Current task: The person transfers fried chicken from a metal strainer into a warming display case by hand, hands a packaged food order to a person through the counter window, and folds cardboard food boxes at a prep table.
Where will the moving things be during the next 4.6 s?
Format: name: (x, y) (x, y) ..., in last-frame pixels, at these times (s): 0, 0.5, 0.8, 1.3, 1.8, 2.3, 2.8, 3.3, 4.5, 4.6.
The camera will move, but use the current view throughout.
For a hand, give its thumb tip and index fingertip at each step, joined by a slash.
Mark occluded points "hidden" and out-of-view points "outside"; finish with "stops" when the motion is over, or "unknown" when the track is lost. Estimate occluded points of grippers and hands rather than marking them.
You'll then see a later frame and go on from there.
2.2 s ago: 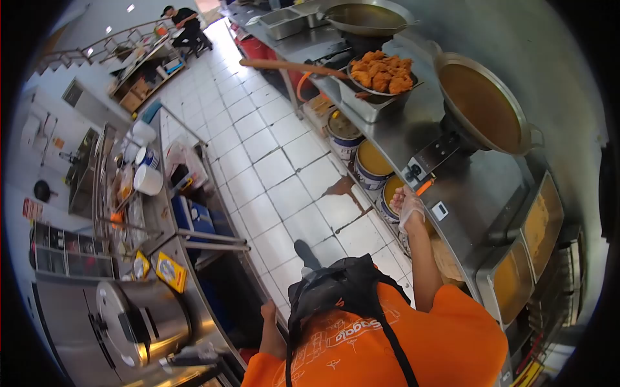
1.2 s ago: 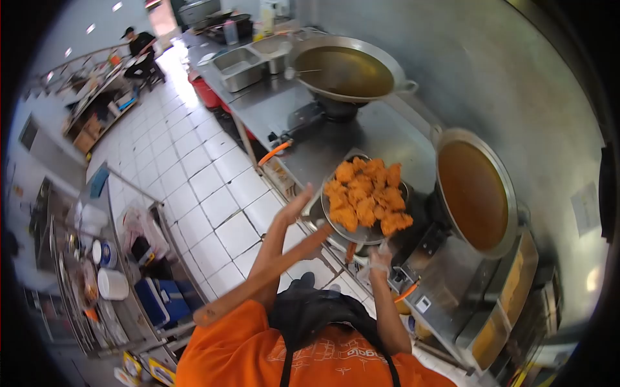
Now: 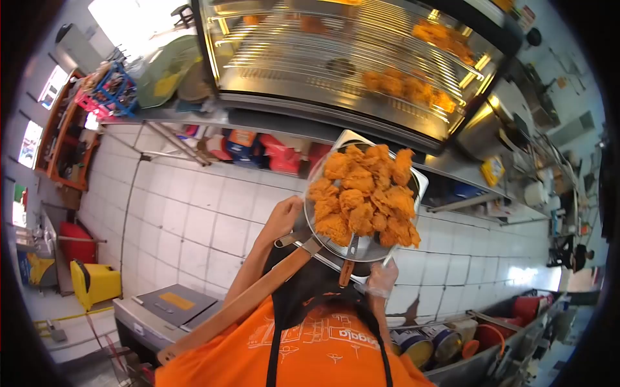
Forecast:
wire strainer with long wooden handle: (360, 203) (157, 148) (144, 100) (157, 69) (169, 77) (172, 78) (165, 73) (166, 74) (173, 76) (173, 76)
rectangular steel pan: (356, 224) (176, 168) (159, 120) (171, 89) (176, 97) (178, 95) (174, 92) (176, 92) stops
sliding glass door with handle: (276, 53) (276, 53) (276, 53) (276, 53) (282, 41) (358, 54) (393, 58) (396, 60) (302, 42) (299, 39)
fried chicken piece: (401, 234) (189, 138) (169, 90) (176, 65) (192, 79) (195, 81) (186, 76) (188, 76) (194, 59) (193, 59)
fried chicken piece: (402, 164) (176, 109) (164, 71) (187, 46) (198, 50) (200, 53) (197, 50) (198, 50) hidden hidden
left hand: (301, 198)/(298, 210) (138, 189)/(152, 195) (125, 136)/(139, 139) (143, 95)/(153, 98) (144, 93)/(153, 95) (144, 95)/(152, 96) (144, 93)/(152, 96) (144, 94)/(152, 97) (150, 89)/(154, 81) (149, 89)/(154, 83)
right hand: (373, 263)/(373, 254) (210, 178)/(212, 179) (185, 123)/(185, 124) (191, 92)/(196, 98) (199, 40)/(205, 41) (257, 34)/(265, 28) (286, 35)/(298, 36) (284, 35)/(297, 36) (229, 99)/(232, 94) (227, 95)/(230, 91)

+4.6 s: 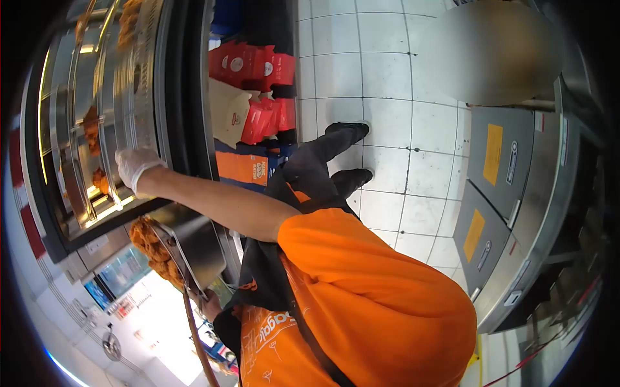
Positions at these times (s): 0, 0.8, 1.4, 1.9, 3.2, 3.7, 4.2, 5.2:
wire strainer with long wooden handle: (163, 254) (159, 265) (164, 255) (159, 260) (170, 255) (179, 248) (161, 261) (177, 247)
rectangular steel pan: (196, 248) (180, 261) (181, 249) (179, 253) (191, 246) (191, 243) (175, 259) (185, 247)
sliding glass door with handle: (107, 126) (103, 72) stops
fried chicken piece: (142, 233) (143, 241) (146, 230) (151, 234) hidden hidden (141, 237) (170, 216)
left hand: (187, 285)/(185, 281) (180, 296)/(182, 289) (188, 290)/(197, 278) (181, 287)/(185, 276) (198, 284)/(191, 295) (194, 293)/(199, 288) (193, 299)/(201, 288) (195, 297)/(195, 290)
right hand: (127, 166)/(125, 164) (150, 217)/(153, 213) (233, 186)/(233, 187) (248, 256)/(246, 252) (168, 187)/(172, 185) (158, 204)/(161, 202) (214, 162)/(219, 155) (123, 241)/(115, 234)

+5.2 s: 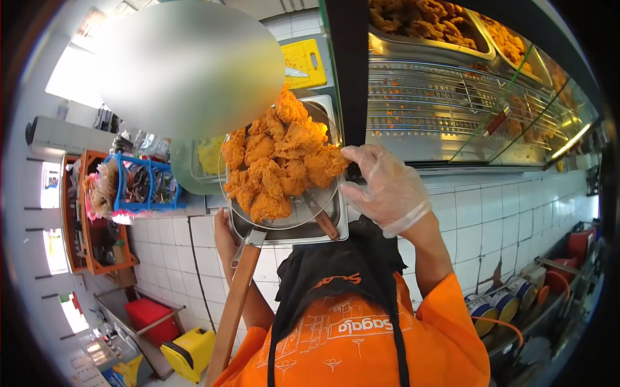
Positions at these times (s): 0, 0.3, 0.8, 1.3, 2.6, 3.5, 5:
wire strainer with long wooden handle: (281, 169) (277, 171) (265, 168) (252, 165) (254, 168) (261, 167) (271, 171)
rectangular steel pan: (288, 189) (289, 193) (280, 203) (286, 193) (275, 198) (281, 201) (283, 196)
fried chicken piece: (327, 164) (326, 166) (362, 173) (423, 138) hidden hidden hidden
fried chicken piece: (300, 140) (299, 137) (286, 132) (267, 130) (273, 137) (307, 132) hidden
fried chicken piece: (290, 106) (284, 105) (274, 103) hidden hidden hidden (280, 108)
right hand: (349, 187)/(353, 150) (341, 179)/(336, 157) (361, 186)/(366, 173) (424, 151)/(440, 140) (380, 145)/(386, 136) (312, 146)/(310, 142) (387, 117)/(396, 100)

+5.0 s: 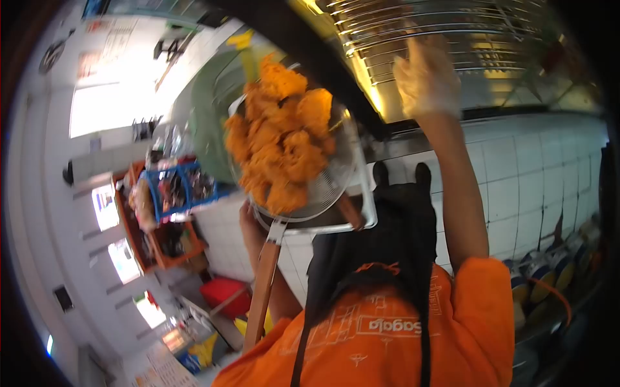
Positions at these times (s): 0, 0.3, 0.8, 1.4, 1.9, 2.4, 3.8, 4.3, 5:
wire strainer with long wooden handle: (291, 150) (290, 146) (291, 143) (288, 146) (292, 142) (283, 149) (281, 158) (290, 148) (291, 141)
rectangular steel pan: (310, 174) (301, 170) (303, 163) (300, 172) (306, 160) (314, 171) (315, 174) (304, 170) (302, 161)
fried chicken piece: (315, 109) (317, 106) (304, 106) (278, 129) (425, 146) (440, 41) (442, 7) hidden hidden
fried chicken piece: (281, 79) (284, 80) (284, 75) (276, 76) (287, 78) (272, 83) (278, 84) (246, 95) (279, 163)
left hand: (244, 201)/(259, 191) (244, 202)/(260, 193) (245, 202)/(258, 197) (245, 202)/(260, 197) (243, 204)/(258, 198) (242, 205)/(258, 192) (274, 231)/(249, 205) (242, 203)/(257, 200) (243, 203)/(254, 203)
right hand: (403, 61)/(408, 36) (301, 167)/(300, 143) (298, 124)/(300, 116) (282, 115)/(261, 103) (432, 150)/(427, 119) (463, 37)/(444, 29) (476, 13)/(455, 0) (264, 134)/(249, 98) (309, 178)/(288, 128)

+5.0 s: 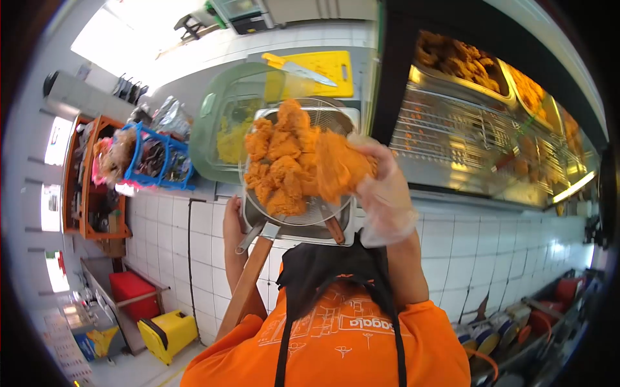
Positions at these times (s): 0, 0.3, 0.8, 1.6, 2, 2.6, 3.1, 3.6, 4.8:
fried chicken piece: (341, 166) (438, 163) (459, 97) hidden hidden hidden hidden hidden hidden
fried chicken piece: hidden hidden hidden (305, 166) (294, 151) (446, 159) (400, 97) hidden (400, 102)
fried chicken piece: (293, 118) (285, 116) (279, 115) (288, 117) (292, 115) (283, 116) (285, 119) (293, 115) (413, 133)
right hand: (357, 183)/(359, 149) (446, 175)/(454, 161) (474, 106)/(469, 99) (353, 190)/(368, 159) (277, 185)/(289, 146) (440, 165)/(451, 155) (395, 97)/(399, 88) (329, 179)/(327, 147) (424, 135)/(426, 127)

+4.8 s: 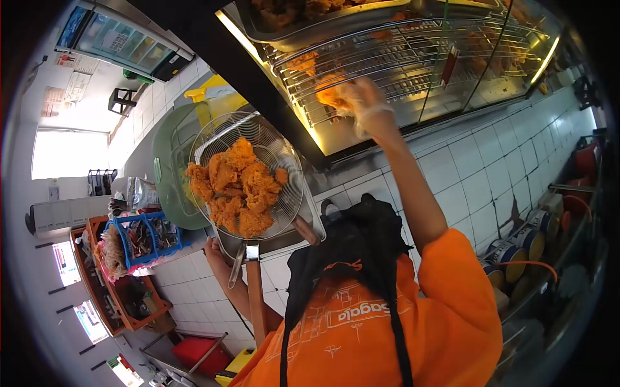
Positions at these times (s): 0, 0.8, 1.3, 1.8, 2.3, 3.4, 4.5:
fried chicken piece: (334, 94) hidden hidden (312, 90) stops
fried chicken piece: (200, 181) (187, 197) (192, 190) (330, 156) (341, 55) (335, 57) (335, 57)
fried chicken piece: (224, 172) hidden hidden (225, 173) (224, 172) (192, 172) (372, 56)
right hand: (346, 89)/(348, 79) (200, 205)/(185, 189) (205, 187)/(200, 181) (361, 158)/(358, 131) (352, 64)/(354, 57) (202, 176)/(196, 173) (373, 74)/(382, 64)

